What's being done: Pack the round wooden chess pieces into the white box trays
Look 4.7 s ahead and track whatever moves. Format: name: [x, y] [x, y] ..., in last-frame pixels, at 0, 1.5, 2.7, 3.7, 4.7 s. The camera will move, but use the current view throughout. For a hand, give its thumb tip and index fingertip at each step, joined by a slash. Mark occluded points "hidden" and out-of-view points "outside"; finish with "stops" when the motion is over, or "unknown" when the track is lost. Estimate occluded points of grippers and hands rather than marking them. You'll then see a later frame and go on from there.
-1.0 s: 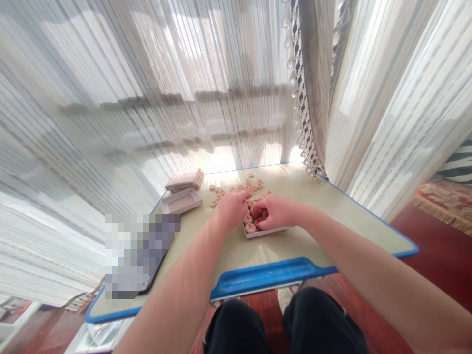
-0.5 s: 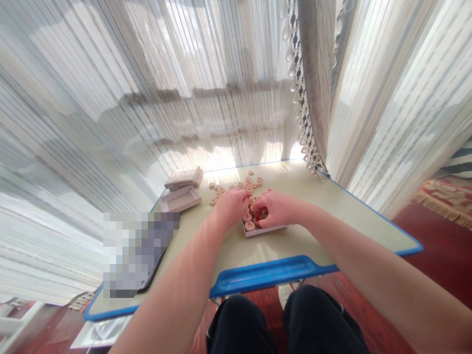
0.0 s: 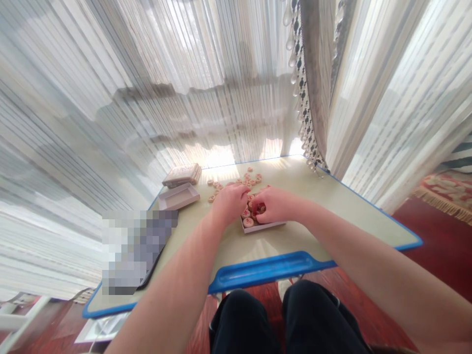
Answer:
round wooden chess piece: hidden hidden [286, 190] [280, 178] [268, 179]
left hand: [244, 193]/[250, 192] [240, 183]/[235, 199] [240, 185]/[237, 197] stops
right hand: [258, 217]/[259, 216] [285, 192]/[284, 192] [290, 196]/[283, 196] [274, 186]/[275, 181] [266, 185]/[263, 178]

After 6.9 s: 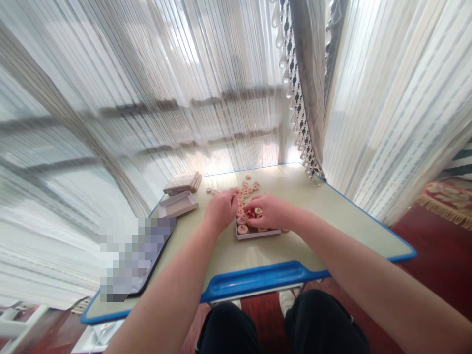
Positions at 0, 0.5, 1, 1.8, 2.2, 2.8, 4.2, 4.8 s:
left hand: [235, 196]/[239, 194] [237, 196]/[239, 192] [240, 198]/[241, 196] [241, 198]/[241, 203] [242, 198]/[241, 205] [243, 198]/[241, 205] [227, 189]/[230, 199] [235, 208]/[236, 221]
right hand: [248, 221]/[246, 217] [248, 223]/[250, 218] [249, 223]/[250, 218] [253, 222]/[252, 221] [253, 221]/[251, 220] [254, 205]/[252, 204] [286, 214]/[282, 211] [285, 205]/[281, 192]

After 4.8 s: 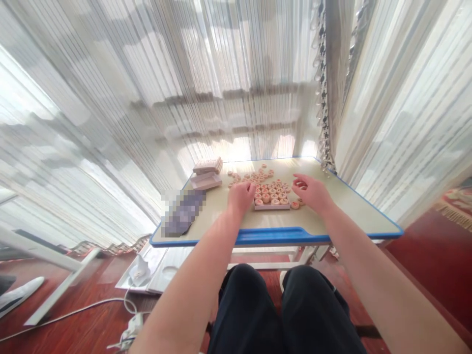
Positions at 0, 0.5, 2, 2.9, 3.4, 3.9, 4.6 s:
left hand: [253, 185]/[252, 196] [252, 186]/[251, 197] [255, 187]/[253, 198] [257, 187]/[253, 198] [256, 187]/[253, 199] [258, 188]/[255, 199] [265, 200]/[265, 206]
right hand: [294, 186]/[292, 176] [287, 187]/[283, 183] [267, 204]/[264, 201] [269, 208]/[264, 204] [269, 208]/[266, 205] stops

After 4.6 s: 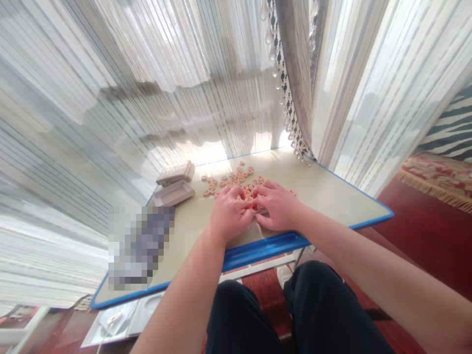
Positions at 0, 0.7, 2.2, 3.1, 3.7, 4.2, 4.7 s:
left hand: [249, 208]/[250, 215] [247, 206]/[251, 212] [241, 207]/[240, 208] [241, 208]/[242, 209] [236, 203]/[237, 202] [245, 201]/[246, 193] [241, 202]/[240, 198]
right hand: [256, 216]/[254, 209] [257, 216]/[254, 210] [255, 213]/[253, 207] [265, 192]/[259, 185] [289, 183]/[283, 184] [289, 191]/[283, 188] [283, 208]/[277, 202]

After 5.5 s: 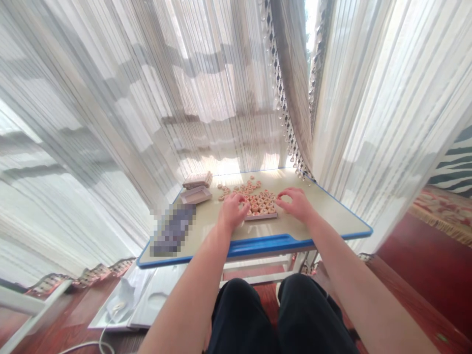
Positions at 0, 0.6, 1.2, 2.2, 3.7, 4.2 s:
left hand: [247, 203]/[245, 203] [244, 201]/[243, 202] [244, 202]/[244, 203] [248, 211]/[246, 211] [234, 206]/[243, 202] [233, 206]/[244, 201]
right hand: [276, 201]/[277, 199] [256, 214]/[255, 209] [255, 213]/[253, 208] [259, 214]/[256, 212] [255, 201]/[249, 203] [254, 202]/[248, 205]

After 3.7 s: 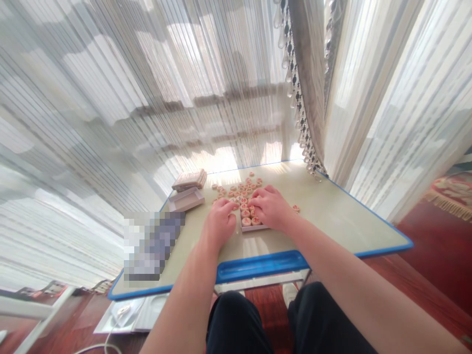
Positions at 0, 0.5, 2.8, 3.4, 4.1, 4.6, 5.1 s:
white box lid: [186, 201] [186, 201] [186, 201] [188, 206] [184, 194] [236, 220] [248, 222]
right hand: [254, 208]/[247, 209] [253, 208]/[247, 211] [198, 204]/[201, 196] [198, 215]/[194, 211] [189, 225]/[191, 222] [260, 225]/[254, 222] [272, 232]/[270, 212]

